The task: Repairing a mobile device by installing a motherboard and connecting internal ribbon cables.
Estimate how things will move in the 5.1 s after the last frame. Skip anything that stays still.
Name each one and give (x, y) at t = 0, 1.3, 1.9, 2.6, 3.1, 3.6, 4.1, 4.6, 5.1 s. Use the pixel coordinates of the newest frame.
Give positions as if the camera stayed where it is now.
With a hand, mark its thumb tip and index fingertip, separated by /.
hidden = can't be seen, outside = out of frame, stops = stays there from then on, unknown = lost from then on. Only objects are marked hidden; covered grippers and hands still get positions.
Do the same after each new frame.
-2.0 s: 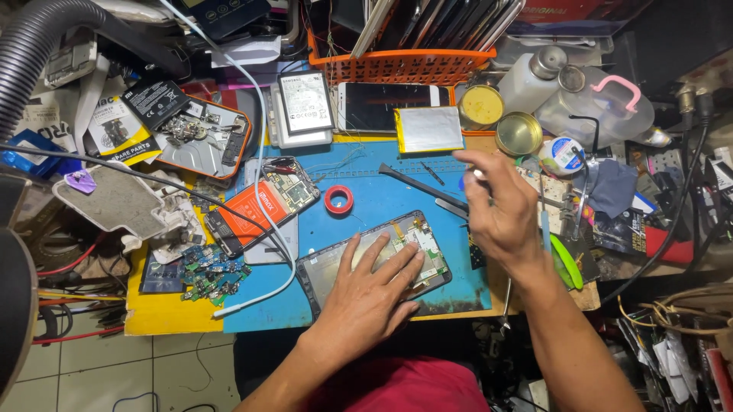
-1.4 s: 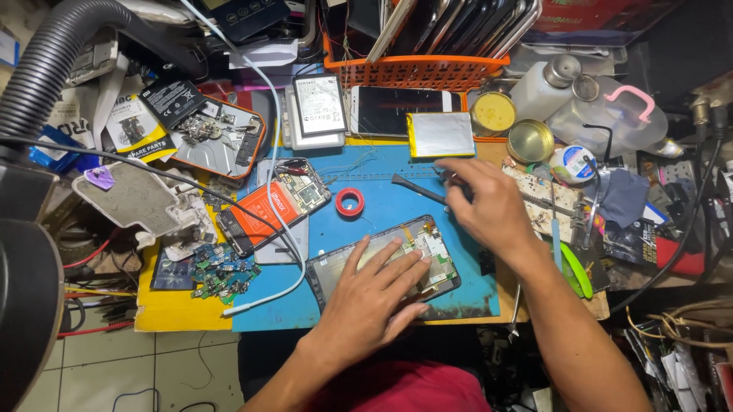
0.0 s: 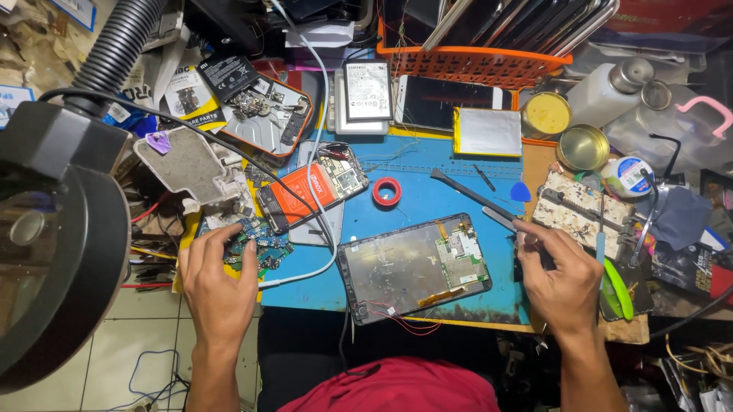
brown precision screwdriver: (536, 246) (545, 254) (544, 255) (545, 255) (547, 257) (531, 251) (536, 259) (542, 263) (540, 264)
white and yellow spare parts packet: (192, 101) (192, 101) (192, 101) (187, 84) (179, 85) (180, 85) (188, 91) (181, 91) (173, 91)
left hand: (249, 246)/(240, 228) (264, 99)/(270, 90) (259, 94)/(268, 89) (234, 125)/(230, 95) (222, 108)/(238, 114) (245, 111)/(245, 114) (248, 107)/(260, 107) (232, 110)/(236, 115) (245, 102)/(259, 97)
right hand: (529, 242)/(518, 223) (535, 251)/(529, 233) (532, 248)/(527, 232) (535, 250)/(529, 233) (537, 249)/(530, 235) (514, 238)/(507, 222) (517, 245)/(512, 231) (526, 252)/(522, 238) (526, 252)/(521, 239)

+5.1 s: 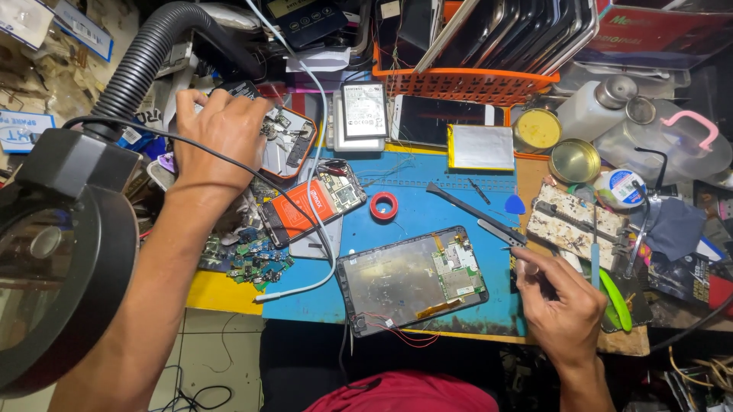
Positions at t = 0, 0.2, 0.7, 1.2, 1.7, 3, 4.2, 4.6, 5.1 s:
brown precision screwdriver: (535, 275) (534, 275) (535, 277) (566, 282) (561, 255) (463, 204) (517, 253) (531, 266) (541, 273)
white and yellow spare parts packet: (181, 114) (182, 115) (206, 122) stops
left hand: (248, 123)/(261, 118) (243, 125)/(273, 114) (254, 122)/(274, 118) (232, 172)/(235, 167) (423, 228)/(432, 216) (394, 243)/(398, 226) (439, 236)/(448, 248) (453, 236)/(459, 247) (464, 243)/(474, 252)
right hand: (521, 263)/(515, 251) (519, 262)/(513, 251) (520, 264)/(513, 253) (553, 269)/(545, 252) (544, 243)/(589, 213) (455, 204)/(466, 187) (509, 257)/(540, 234) (518, 266)/(558, 250) (526, 276)/(569, 259)

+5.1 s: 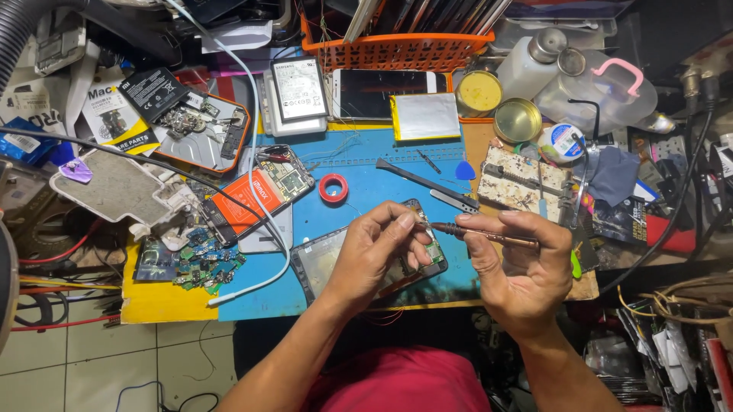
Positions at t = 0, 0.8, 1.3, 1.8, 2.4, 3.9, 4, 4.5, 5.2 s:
brown precision screwdriver: (483, 235) (481, 229) (478, 228) (467, 233) (465, 233) (466, 228) (467, 228) stops
left hand: (409, 215)/(423, 222) (421, 281)/(425, 249) (419, 287)/(424, 248) stops
right hand: (470, 239)/(508, 217) (458, 238)/(469, 202) (454, 236)/(462, 202) (443, 236)/(446, 197) (441, 232)/(441, 199) (441, 229)/(446, 186) (444, 229)/(444, 190) (449, 226)/(456, 192) (456, 228)/(461, 195)

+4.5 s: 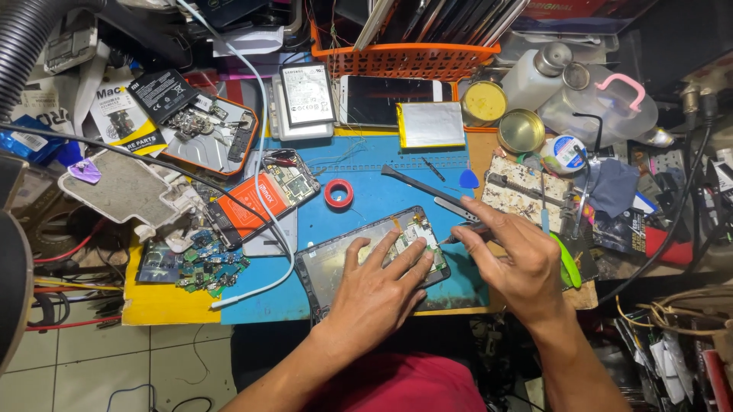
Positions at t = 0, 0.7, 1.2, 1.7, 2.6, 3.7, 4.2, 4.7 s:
opened tablet with green motherboard: (372, 263) (372, 263) (372, 263) (374, 265) (378, 266) (401, 257) (411, 206) (375, 195)
brown precision screwdriver: (476, 232) (477, 232) (500, 248) (473, 244) (462, 232) hidden hidden hidden
left hand: (423, 293)/(429, 256) (425, 295)/(431, 256) (412, 283)/(411, 234) (394, 265)/(368, 219) (384, 234)/(362, 230) (395, 224)/(387, 231) (394, 295)/(388, 302) (428, 253)/(430, 250)
right hand: (455, 234)/(464, 201) (463, 236)/(468, 204) (487, 246)/(491, 242) (461, 260)/(462, 248) (428, 291)/(445, 246) (450, 230)/(447, 217) (479, 226)/(488, 215) (437, 253)/(437, 229)

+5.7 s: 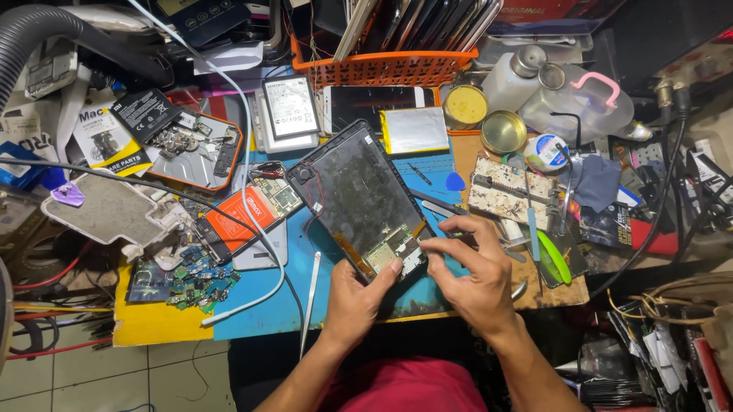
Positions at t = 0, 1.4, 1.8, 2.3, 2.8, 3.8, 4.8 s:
opened tablet with green motherboard: (361, 206) (362, 206) (364, 206) (362, 203) (362, 206) (400, 281) (402, 255)
left hand: (399, 261)/(405, 251) (401, 261)/(409, 258) (402, 261)/(409, 257) (402, 260)/(408, 255) (399, 259)/(403, 250) (392, 218)/(395, 197) (401, 176)/(415, 183)
right hand: (431, 248)/(427, 240) (433, 243)/(434, 240) (433, 244)/(435, 242) (435, 239)/(436, 240) (446, 237)/(441, 227) (453, 238)/(433, 201) (416, 203)/(415, 164)

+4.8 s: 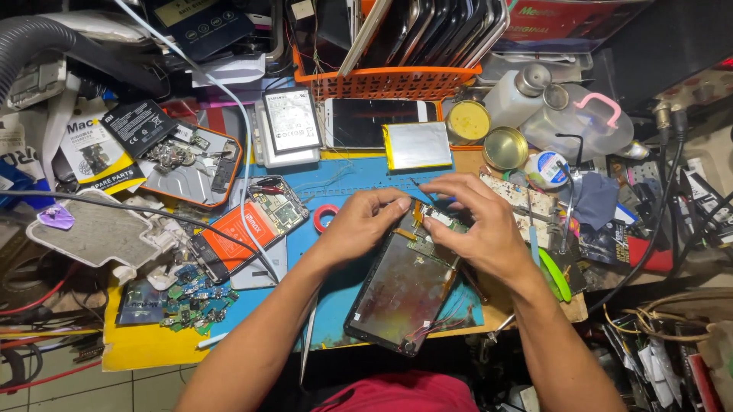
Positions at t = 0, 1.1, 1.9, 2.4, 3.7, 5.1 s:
left hand: (406, 196)/(419, 203) (404, 212)/(414, 211) (401, 209)/(412, 212) (401, 210)/(412, 212) (400, 209)/(408, 216) (401, 211)/(407, 217)
right hand: (421, 225)/(421, 186) (420, 204)/(417, 192) (415, 211)/(418, 191) (416, 210)/(418, 191) (415, 217)/(417, 200) (430, 210)/(421, 198)

